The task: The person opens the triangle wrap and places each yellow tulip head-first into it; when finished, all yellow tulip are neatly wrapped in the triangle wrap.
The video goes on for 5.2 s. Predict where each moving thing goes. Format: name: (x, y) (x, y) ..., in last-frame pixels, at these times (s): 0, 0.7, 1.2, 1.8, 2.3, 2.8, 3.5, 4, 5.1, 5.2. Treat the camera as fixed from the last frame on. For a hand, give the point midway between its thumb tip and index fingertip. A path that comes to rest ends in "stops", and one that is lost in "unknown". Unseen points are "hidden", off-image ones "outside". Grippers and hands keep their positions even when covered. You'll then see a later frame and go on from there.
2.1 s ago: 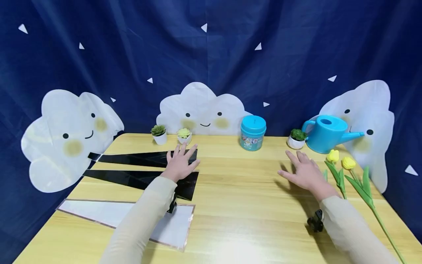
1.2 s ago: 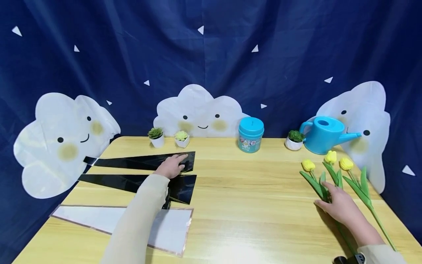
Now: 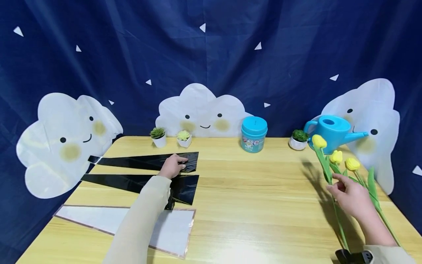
yellow tulip: (331, 185) (322, 163) (305, 159) (284, 157) (267, 158) (257, 160) (245, 160) stops
right hand: (331, 181) (322, 160) (305, 159) (283, 157) (265, 157) (255, 159) (243, 159) stops

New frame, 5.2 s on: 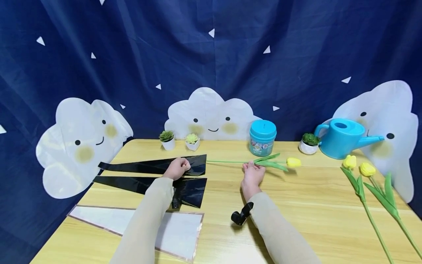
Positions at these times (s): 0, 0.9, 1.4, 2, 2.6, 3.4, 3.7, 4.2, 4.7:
yellow tulip: (253, 163) (252, 162) (249, 162) (249, 163) (245, 163) (225, 166) (226, 170) stops
right hand: (252, 162) (251, 161) (249, 161) (249, 162) (244, 162) (221, 167) (229, 160) (237, 162) (247, 172)

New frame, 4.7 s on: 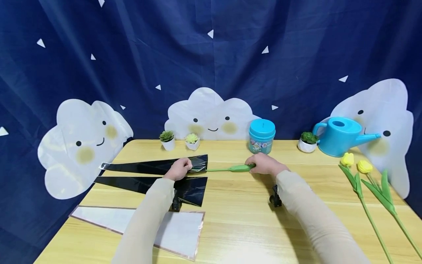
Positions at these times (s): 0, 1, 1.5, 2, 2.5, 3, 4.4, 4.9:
yellow tulip: (228, 169) (211, 168) (210, 167) (209, 168) (200, 167) (194, 166) (187, 166) (180, 164)
black triangle wrap: (160, 166) (165, 166) stops
right hand: (247, 171) (227, 162) (236, 163) (235, 170) (227, 167) (217, 170) (222, 166) (214, 165)

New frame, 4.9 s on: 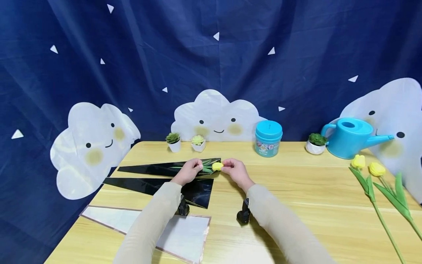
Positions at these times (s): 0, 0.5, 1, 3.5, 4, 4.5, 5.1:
yellow tulip: (186, 166) (179, 167) (175, 169) stops
yellow tulip: (373, 202) (373, 202) (373, 202) hidden (370, 204) (370, 188) (341, 177)
left hand: (200, 168) (202, 169) (200, 169) (187, 193) (186, 191) stops

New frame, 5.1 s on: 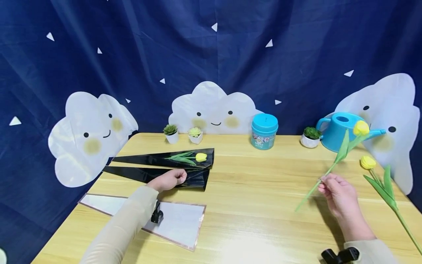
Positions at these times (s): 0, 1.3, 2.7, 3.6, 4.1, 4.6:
yellow tulip: (331, 167) (251, 166) (231, 175) stops
right hand: (325, 180) (234, 174) (214, 179) (236, 174) stops

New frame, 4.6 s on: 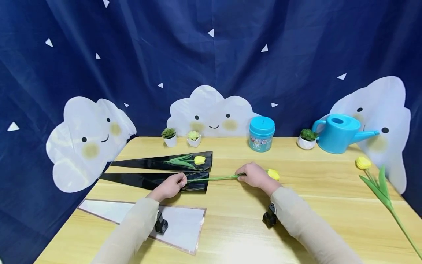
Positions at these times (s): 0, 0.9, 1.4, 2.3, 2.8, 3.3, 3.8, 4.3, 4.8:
yellow tulip: (231, 177) (217, 183) (210, 184) (210, 182) (208, 181) (200, 181) (193, 181) stops
black triangle wrap: (157, 180) (159, 181) (163, 180) (163, 180) (163, 179) stops
left hand: (182, 184) (187, 183) (190, 183) stops
right hand: (235, 178) (217, 187) (210, 186) (229, 183) (230, 183) (221, 183) (213, 184) (213, 181) (220, 183)

